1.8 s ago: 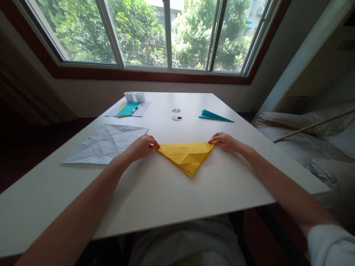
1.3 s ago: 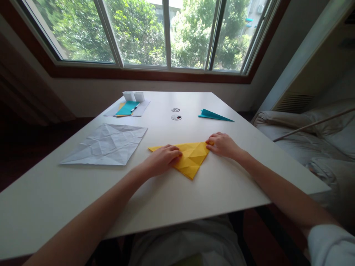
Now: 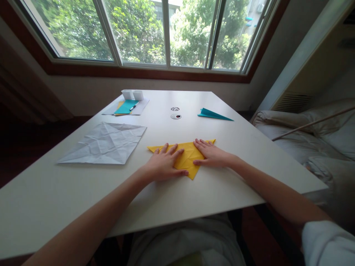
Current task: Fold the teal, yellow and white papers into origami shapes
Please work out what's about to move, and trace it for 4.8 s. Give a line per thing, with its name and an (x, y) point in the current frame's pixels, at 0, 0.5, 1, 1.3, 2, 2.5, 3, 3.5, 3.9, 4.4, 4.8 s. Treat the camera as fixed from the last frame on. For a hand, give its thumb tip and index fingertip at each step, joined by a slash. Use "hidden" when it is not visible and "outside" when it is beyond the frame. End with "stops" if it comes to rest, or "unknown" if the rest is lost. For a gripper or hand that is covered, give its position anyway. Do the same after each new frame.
yellow origami paper: (188, 157) (188, 156) (188, 155) (187, 157) (187, 157) (186, 155) (188, 153) (192, 148) (190, 150) (187, 149) (184, 155)
left hand: (187, 172)/(184, 150) (180, 168)/(165, 148) (179, 168)/(161, 148) (169, 164)/(162, 146) (163, 155)/(161, 146) (162, 153)/(161, 147) (164, 149)/(159, 134) (166, 151)/(163, 140) (165, 154)/(164, 137) (167, 152)/(165, 146) (162, 153)/(163, 143)
right hand: (193, 163)/(193, 142) (201, 157)/(209, 139) (201, 157)/(211, 139) (205, 160)/(204, 137) (207, 162)/(197, 145) (206, 152)/(198, 145) (206, 139)/(203, 134) (211, 136)/(209, 127) (210, 142)/(204, 133) (206, 152)/(201, 149) (205, 149)/(201, 147)

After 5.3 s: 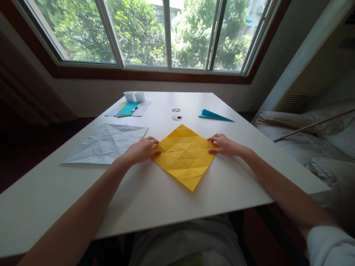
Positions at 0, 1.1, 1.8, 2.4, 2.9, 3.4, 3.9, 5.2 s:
yellow origami paper: (186, 155) (186, 154) (185, 159) (186, 162) (185, 162) (183, 162) (180, 158) (187, 146)
left hand: (160, 151)/(159, 146) (153, 147)/(155, 148) (164, 149)/(162, 151) (190, 168)/(186, 151) (187, 175)/(177, 150) (174, 173)/(159, 148) (164, 167)/(161, 143) (161, 154)/(165, 148)
right hand: (208, 151)/(206, 142) (214, 143)/(212, 145) (208, 147)/(208, 148) (191, 166)/(185, 152) (192, 172)/(192, 147) (204, 171)/(201, 145) (206, 159)/(197, 155) (210, 143)/(204, 138)

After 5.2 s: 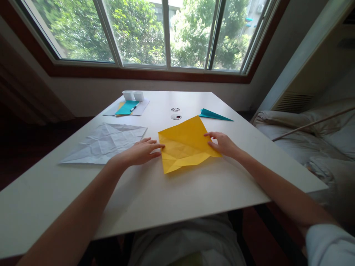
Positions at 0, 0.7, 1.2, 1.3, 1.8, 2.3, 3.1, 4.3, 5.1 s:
yellow origami paper: (186, 146) (186, 149) (184, 140) (184, 142) (184, 148) (182, 151) (190, 170) (181, 144) (184, 147)
left hand: (161, 154)/(164, 148) (170, 150)/(170, 144) (163, 140)/(165, 133) (163, 140)/(165, 133) (170, 144)/(170, 138) (164, 141)/(166, 133) (164, 137)/(172, 134) (157, 133)/(155, 124) (169, 141)/(168, 136)
right hand: (209, 143)/(204, 137) (206, 144)/(204, 141) (210, 134)/(207, 130) (210, 135)/(207, 131) (204, 141)/(201, 138) (214, 127)/(209, 128) (209, 142)/(203, 138) (207, 137)/(205, 133) (204, 140)/(202, 136)

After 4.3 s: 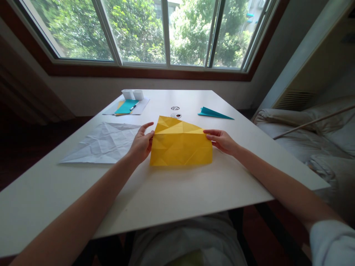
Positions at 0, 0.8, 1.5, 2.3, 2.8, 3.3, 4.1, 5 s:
yellow origami paper: (180, 143) (184, 146) (183, 152) (185, 144) (187, 148) (188, 158) stops
left hand: (156, 132)/(154, 123) (168, 140)/(167, 135) (176, 137)/(174, 139) (172, 133)/(176, 139) (179, 147)/(177, 138) (177, 157)/(182, 153) (188, 170)/(183, 152) (184, 158)/(181, 157)
right hand: (207, 136)/(204, 132) (204, 139)/(202, 135) (199, 144)/(198, 146) (200, 139)/(201, 142) (197, 144)/(196, 137) (198, 150)/(195, 151) (195, 168)/(189, 151) (191, 161)/(183, 151)

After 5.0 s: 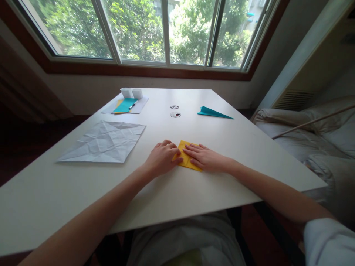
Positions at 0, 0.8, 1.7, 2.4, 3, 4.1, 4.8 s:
left hand: (183, 158)/(180, 156) (185, 160)/(182, 145) (180, 150)/(175, 151) (179, 161)/(181, 158) (178, 156)/(179, 158) (179, 158)/(188, 157) (165, 154)/(173, 152)
right hand: (190, 160)/(182, 150) (195, 165)/(191, 145) (197, 166)/(189, 153) (202, 163)/(195, 152) (199, 152)/(196, 153) (197, 155)/(189, 157) (205, 158)/(200, 157)

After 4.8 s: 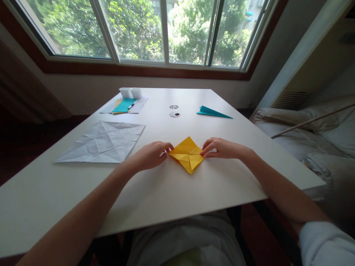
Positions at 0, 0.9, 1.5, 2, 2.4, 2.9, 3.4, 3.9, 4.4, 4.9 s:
yellow origami paper: (188, 154) (188, 152) (189, 137) (186, 150) (186, 152) (186, 153) (187, 153) (187, 153) (187, 153) (183, 152)
left hand: (165, 154)/(173, 152) (173, 150)/(176, 152) (175, 141)/(175, 145) (174, 151)/(173, 146) (173, 154)/(174, 149) (167, 154)/(174, 157) (180, 159)/(187, 156) (176, 158)/(176, 159) (177, 157)/(167, 159) (177, 157)/(166, 158)
right hand: (205, 157)/(199, 156) (202, 163)/(197, 152) (201, 141)/(199, 139) (198, 148)/(194, 139) (199, 150)/(196, 145) (205, 151)/(196, 155) (197, 154)/(188, 154) (204, 152)/(202, 155) (205, 151)/(205, 154) (191, 164)/(188, 161)

